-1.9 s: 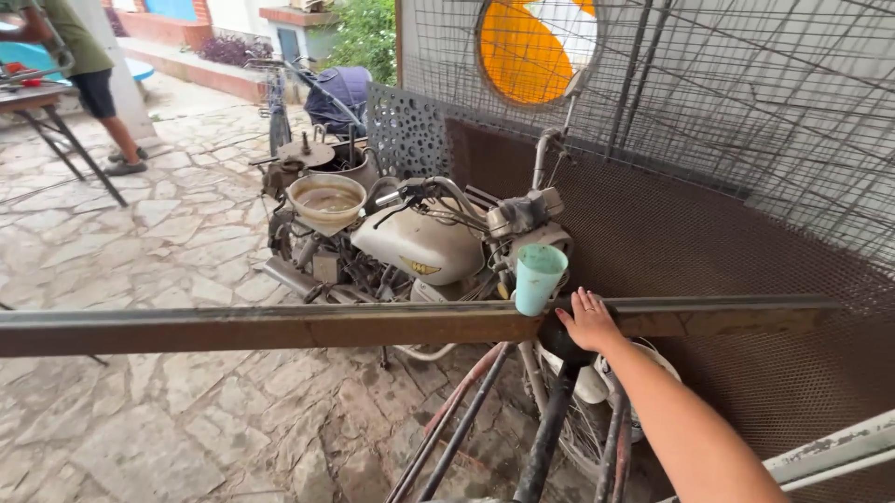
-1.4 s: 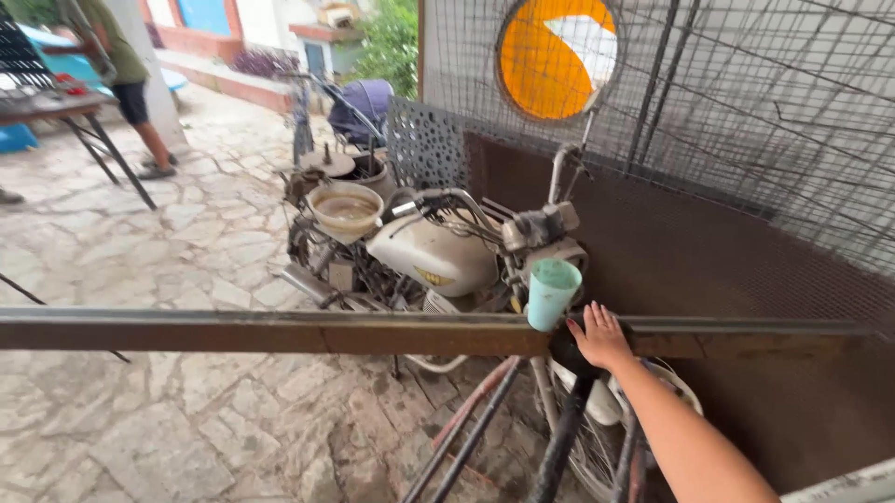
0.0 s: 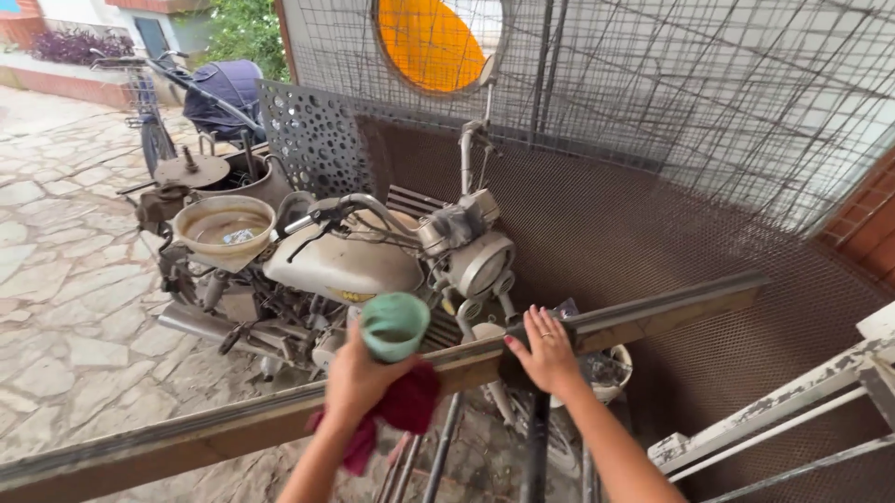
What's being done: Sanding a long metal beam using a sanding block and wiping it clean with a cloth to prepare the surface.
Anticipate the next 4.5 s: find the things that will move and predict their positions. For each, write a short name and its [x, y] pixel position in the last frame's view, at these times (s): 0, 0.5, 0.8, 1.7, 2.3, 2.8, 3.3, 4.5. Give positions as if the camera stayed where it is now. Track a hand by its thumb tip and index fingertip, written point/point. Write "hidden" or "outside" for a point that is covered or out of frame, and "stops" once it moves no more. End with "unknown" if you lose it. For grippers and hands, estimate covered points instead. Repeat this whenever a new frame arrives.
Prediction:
mint green plastic cup: [394, 328] [299, 362] stops
dark red cloth: [389, 408] [299, 449] [288, 458] [170, 450] [98, 445] [98, 439] [104, 440] [107, 432]
black sanding pad: [531, 352] [527, 357] [533, 346] [534, 338] [441, 375] [453, 369] [522, 340] [408, 381]
left hand: [421, 361]/[371, 316] [326, 389]/[275, 366] [322, 411]/[260, 361] unknown
right hand: [507, 337]/[525, 311] [500, 340]/[523, 316] [502, 330]/[526, 317] [490, 341]/[522, 310] [409, 387]/[447, 333] [414, 397]/[448, 339] [463, 353]/[500, 316] [379, 395]/[405, 344]

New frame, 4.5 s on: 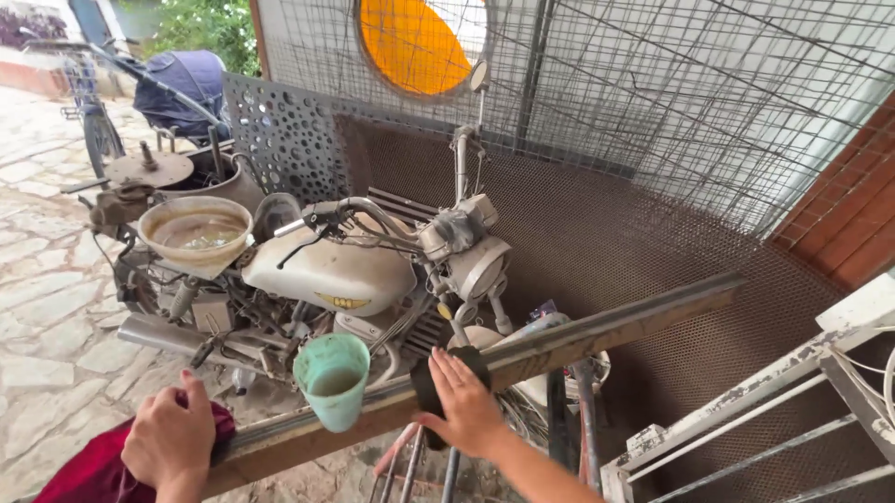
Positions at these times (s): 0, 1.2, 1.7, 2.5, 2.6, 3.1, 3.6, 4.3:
dark red cloth: [112, 461] [101, 473] [103, 468] [101, 467] [102, 471] stops
black sanding pad: [445, 388] [535, 355] [494, 357] [484, 355] [468, 371] [500, 358] [512, 352] [508, 359]
right hand: [420, 404]/[436, 351] [489, 375]/[515, 328] [450, 375]/[479, 325] [441, 359]/[468, 341] [429, 373]/[457, 326] [454, 359]/[487, 328] [454, 336]/[495, 326] [465, 352]/[508, 325]

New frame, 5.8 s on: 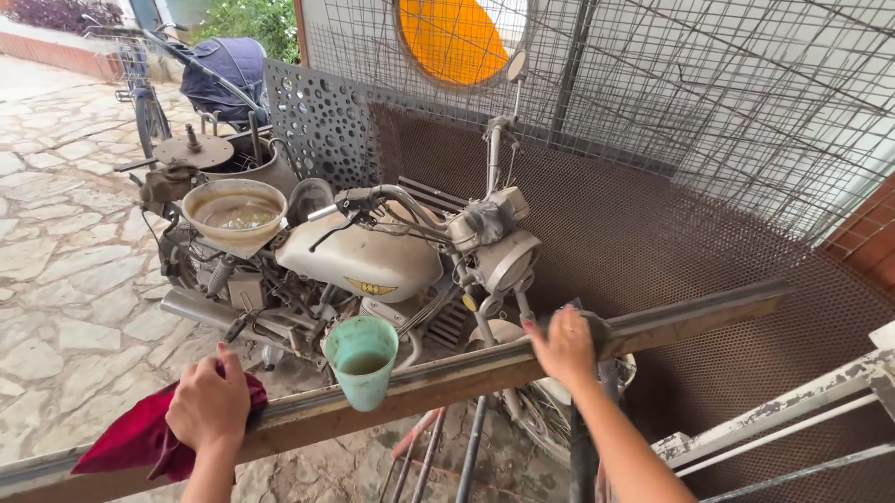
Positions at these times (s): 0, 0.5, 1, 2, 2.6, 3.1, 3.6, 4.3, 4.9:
black sanding pad: [578, 337] [543, 340] [497, 357] [515, 352] [507, 356] [451, 366] [448, 377] [441, 371] [486, 368]
right hand: [519, 327]/[554, 316] [486, 338]/[525, 329] [449, 372]/[475, 347] [462, 342]/[488, 321] [462, 346]/[479, 332] [414, 334]/[444, 335] [412, 347]/[428, 330] [406, 335]/[430, 315] [444, 341]/[466, 313]

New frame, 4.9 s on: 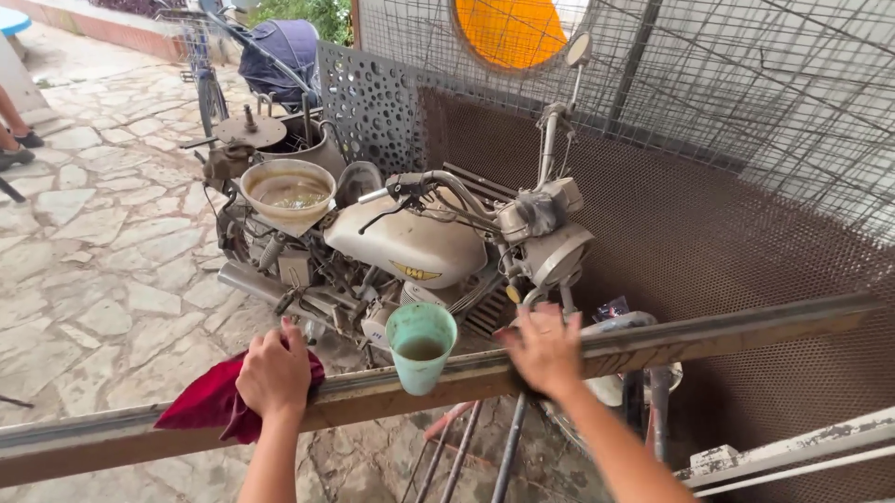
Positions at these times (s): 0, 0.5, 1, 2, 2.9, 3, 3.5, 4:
black sanding pad: [538, 363] [564, 360] [581, 353] [576, 340] [632, 346] [605, 337] [611, 335] [587, 352]
right hand: [497, 333]/[519, 306] [520, 321]/[547, 324] [539, 314]/[556, 314] [541, 302]/[560, 310] [592, 304]/[612, 305] [571, 303]/[585, 304] [581, 295]/[600, 299] [557, 316]/[573, 301]

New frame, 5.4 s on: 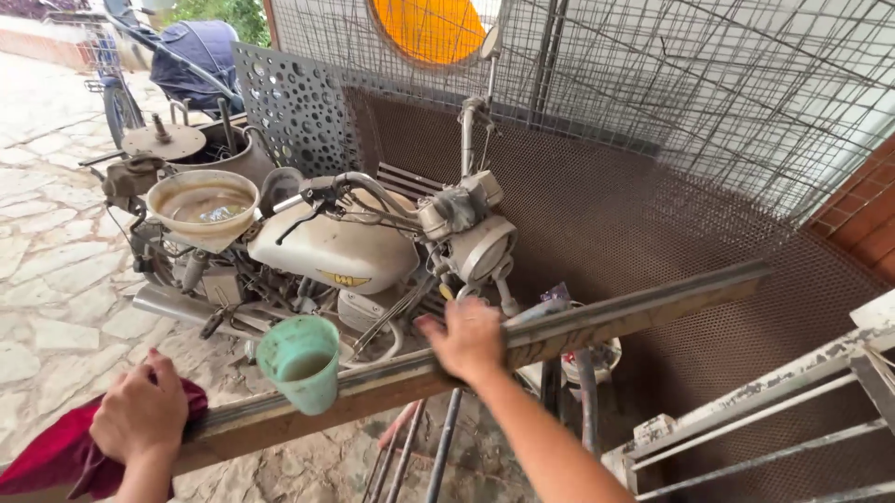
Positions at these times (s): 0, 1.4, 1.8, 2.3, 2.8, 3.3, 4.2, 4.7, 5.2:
dark red cloth: [78, 450] [79, 450] [82, 440] [88, 423] [87, 428] [95, 420] [86, 427] stops
black sanding pad: [467, 352] [454, 382] [500, 345] [517, 338] [483, 354] [506, 356] [543, 348] [457, 381] [451, 377]
right hand: [429, 317]/[476, 300] [419, 345]/[442, 318] [463, 313]/[481, 309] [483, 306]/[508, 305] [453, 336]/[480, 316] [473, 375]/[509, 322] [499, 374]/[528, 320] [429, 417]/[448, 344] [425, 406]/[445, 338]

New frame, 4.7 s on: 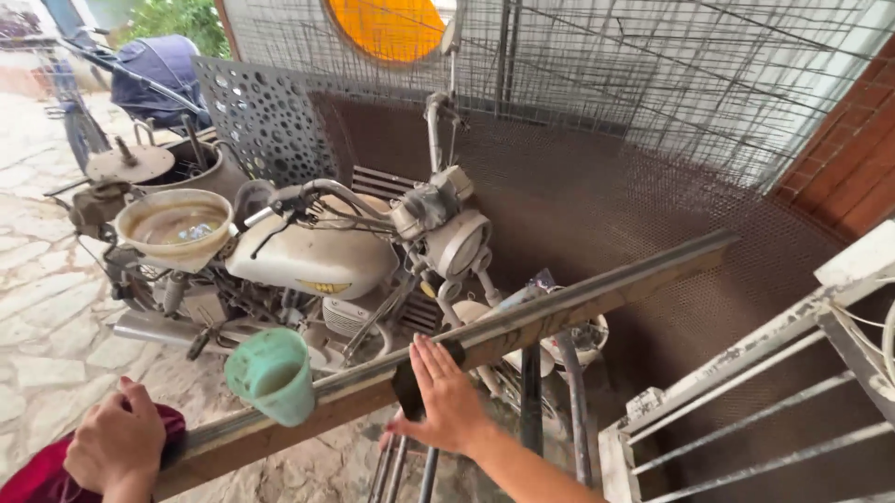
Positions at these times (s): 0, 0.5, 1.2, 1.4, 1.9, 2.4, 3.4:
dark red cloth: [56, 465] [54, 470] [47, 487] [45, 485] [53, 486] [46, 487] [46, 489]
black sanding pad: [424, 376] [417, 373] [524, 323] [447, 346] [437, 350] [394, 372] [411, 372]
right hand: [395, 415]/[414, 340] [391, 404]/[411, 335] [503, 312]/[513, 293] [410, 366]/[440, 315] [397, 366]/[432, 335] [350, 405]/[396, 339] [377, 414]/[406, 345]

